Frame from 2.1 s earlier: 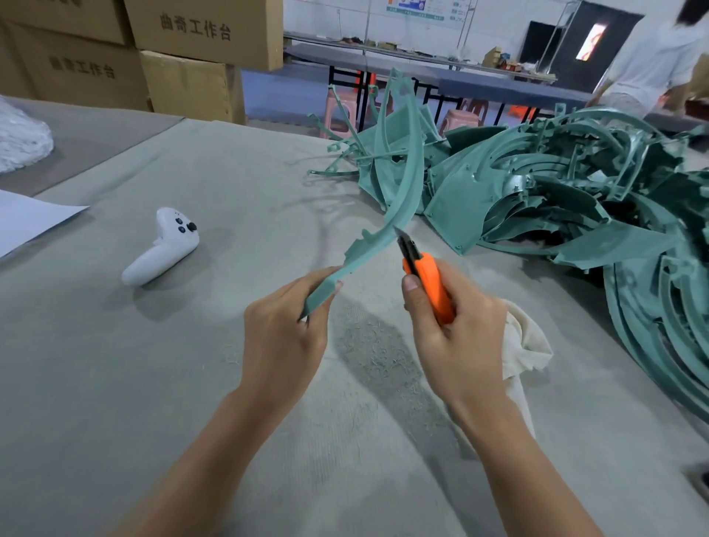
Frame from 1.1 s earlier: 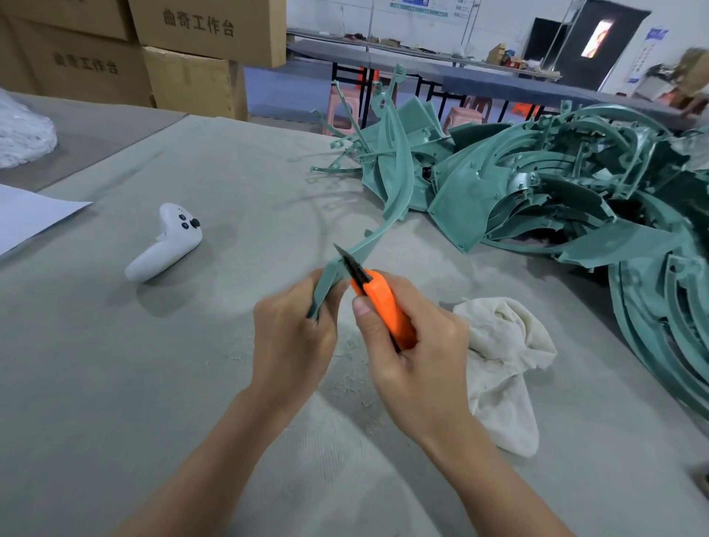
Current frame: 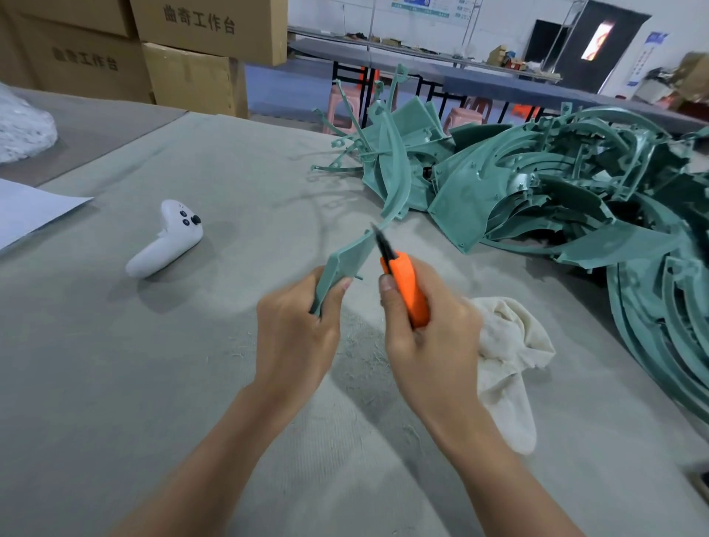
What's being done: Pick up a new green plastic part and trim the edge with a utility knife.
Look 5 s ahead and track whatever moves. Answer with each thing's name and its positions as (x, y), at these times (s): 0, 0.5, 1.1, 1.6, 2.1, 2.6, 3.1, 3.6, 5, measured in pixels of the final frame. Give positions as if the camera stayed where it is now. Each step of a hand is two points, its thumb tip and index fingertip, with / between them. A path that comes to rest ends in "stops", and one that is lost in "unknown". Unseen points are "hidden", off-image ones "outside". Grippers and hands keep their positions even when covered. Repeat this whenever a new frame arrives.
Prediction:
curved green plastic part: (362, 246) (360, 247) (364, 245) (372, 242) (401, 260) (395, 258) (397, 259) (376, 252) (358, 287)
orange utility knife: (405, 282) (401, 286) (391, 292) (395, 290) (488, 253) (477, 265) (471, 269) (432, 283) (423, 338)
left hand: (340, 277)/(331, 310) (341, 278)/(330, 315) (339, 279)/(329, 314) (341, 278)/(334, 313) (357, 294)/(337, 323) (340, 285)/(320, 312) (349, 286)/(330, 312) (338, 282)/(318, 308) (368, 278)/(369, 253)
right hand: (387, 277)/(385, 267) (381, 281)/(377, 270) (372, 286)/(369, 274) (374, 284)/(370, 274) (472, 249)/(467, 269) (463, 258)/(459, 270) (452, 264)/(453, 282) (418, 276)/(415, 274) (411, 278)/(406, 288)

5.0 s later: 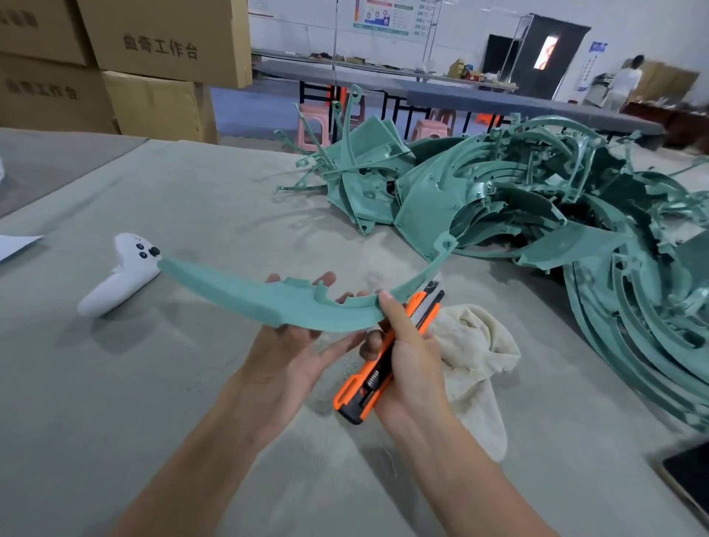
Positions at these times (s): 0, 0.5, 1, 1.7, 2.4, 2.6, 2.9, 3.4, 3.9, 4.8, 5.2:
curved green plastic part: (316, 311) (296, 300) (276, 289) (273, 288) (259, 289) (261, 290) (266, 292) (254, 290) stops
orange utility knife: (388, 354) (393, 345) (398, 335) (410, 282) (384, 292) (396, 286) (432, 268) (395, 288) (366, 305) (359, 318) (361, 314)

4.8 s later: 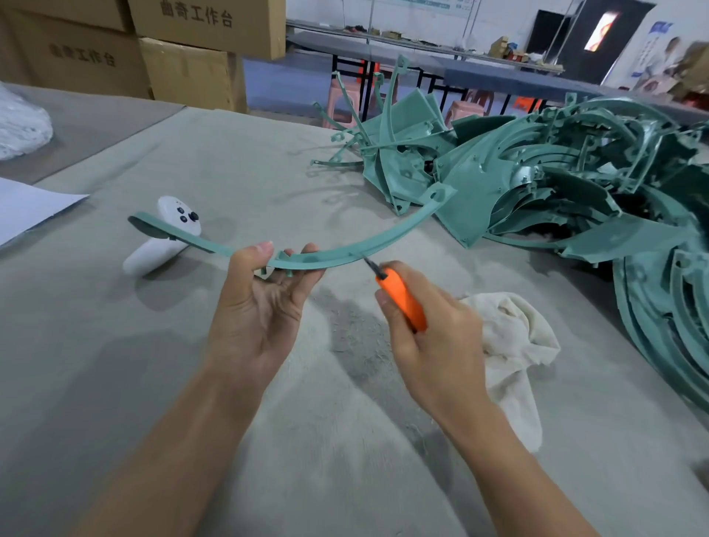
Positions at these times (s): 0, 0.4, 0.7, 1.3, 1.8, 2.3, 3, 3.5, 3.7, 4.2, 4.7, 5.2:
orange utility knife: (400, 296) (401, 292) (421, 279) (411, 282) (401, 286) (427, 274) (376, 298) (451, 262) (440, 264) (362, 302) (383, 296) (396, 289)
left hand: (278, 241)/(273, 258) (282, 243)/(274, 260) (291, 241)/(283, 260) (297, 247)/(285, 261) (304, 246)/(292, 256) (303, 251)/(286, 264) (301, 246)/(291, 259) (300, 248)/(279, 253) (305, 251)/(282, 253) (287, 241)/(276, 254) (299, 249)/(269, 239) (295, 244)/(281, 260)
right hand: (385, 286)/(388, 264) (383, 284)/(386, 263) (405, 270)/(410, 254) (390, 275)/(393, 261) (381, 278)/(387, 256) (409, 266)/(413, 249) (355, 296)/(359, 269) (438, 258)/(446, 229) (430, 261)/(437, 226) (350, 301)/(352, 261) (370, 293)/(374, 256) (384, 283)/(390, 251)

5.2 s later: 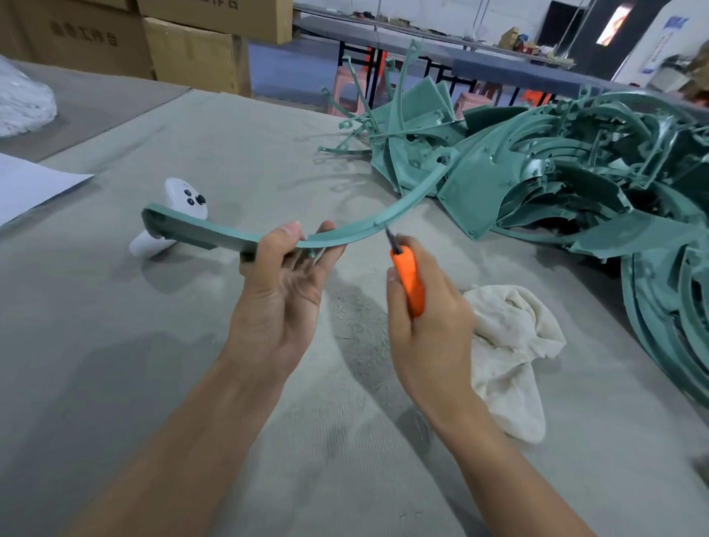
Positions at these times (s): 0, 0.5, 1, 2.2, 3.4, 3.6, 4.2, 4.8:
curved green plastic part: (314, 240) (317, 243) (318, 248) (312, 255) (321, 243) (309, 242) (307, 245) (386, 249)
orange utility knife: (408, 277) (422, 270) (461, 248) (397, 275) (455, 248) (404, 274) (372, 287) (498, 279)
left hand: (310, 227)/(295, 242) (304, 226)/(296, 244) (300, 216)/(302, 231) (298, 226)/(312, 228) (309, 223)/(303, 235) (299, 218)/(299, 228) (299, 222)/(297, 234) (371, 267)/(377, 223)
right hand: (396, 271)/(403, 238) (410, 261)/(417, 234) (444, 236)/(458, 206) (389, 271)/(398, 228) (439, 241)/(448, 206) (391, 270)/(398, 230) (363, 284)/(370, 241) (473, 232)/(476, 255)

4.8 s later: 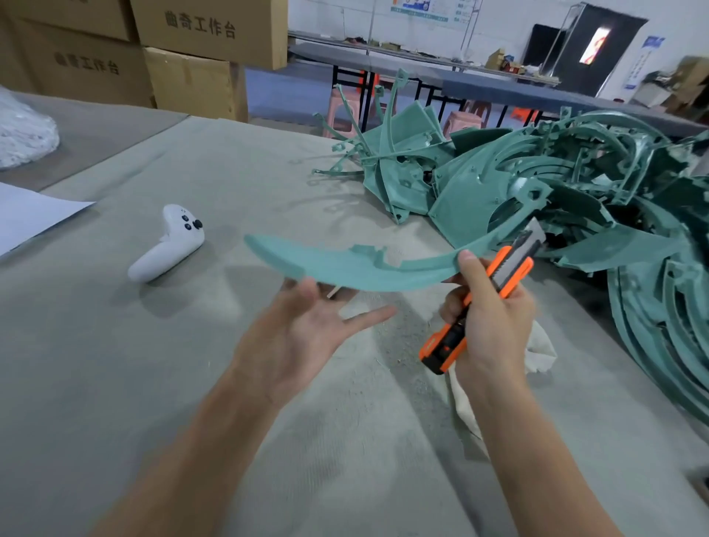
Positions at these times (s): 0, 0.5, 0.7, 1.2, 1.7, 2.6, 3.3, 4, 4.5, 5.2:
curved green plastic part: (374, 271) (394, 297) (399, 295) (376, 264) (367, 256) (361, 253) (358, 247) (370, 258) (361, 252) (350, 241)
orange utility knife: (483, 297) (511, 292) (513, 292) (473, 266) (458, 272) (437, 290) (428, 288) (461, 271) (449, 278) (401, 302)
left hand: (358, 291)/(366, 246) (339, 287)/(354, 281) (346, 303)/(352, 295) (317, 287)/(299, 288) (313, 277)/(304, 283) (310, 278)/(294, 285) (308, 272)/(300, 278) (313, 277)/(299, 285) (307, 273)/(298, 286) (303, 269)/(293, 277)
right hand: (458, 252)/(460, 275) (481, 251)/(479, 266) (501, 242)/(485, 253) (453, 253)/(456, 265) (439, 264)/(442, 255) (419, 275)/(424, 252) (407, 274)/(412, 252) (442, 259)/(449, 241) (429, 266)/(437, 243) (387, 289)/(389, 263)

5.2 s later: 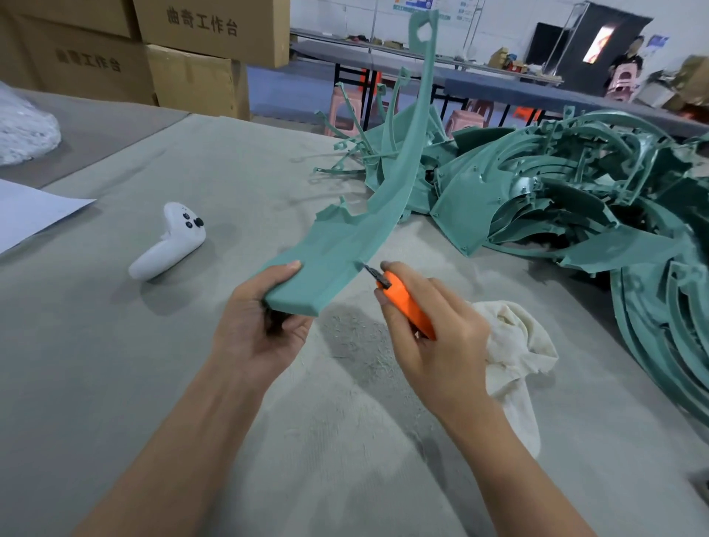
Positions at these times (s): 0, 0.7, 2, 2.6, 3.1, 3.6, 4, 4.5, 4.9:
curved green plastic part: (352, 240) (349, 235) (379, 238) (394, 246) (349, 225) (357, 237) (332, 229) (336, 231) (356, 256)
orange utility knife: (403, 302) (400, 305) (462, 261) (467, 258) (367, 307) (432, 268) (391, 307) (481, 268) (484, 302)
left hand: (304, 268)/(294, 276) (301, 266)/(288, 275) (322, 295)/(335, 261) (335, 302)/(352, 268) (304, 284)/(329, 261) (314, 274)/(302, 279) (290, 262)/(279, 264) (310, 251)/(296, 227) (326, 254)/(331, 239)
right hand: (388, 289)/(391, 262) (382, 290)/(384, 265) (444, 245)/(446, 227) (452, 241)/(459, 223) (352, 294)/(359, 265) (413, 254)/(421, 234) (374, 295)/(374, 271) (461, 256)/(462, 241) (448, 261)/(449, 270)

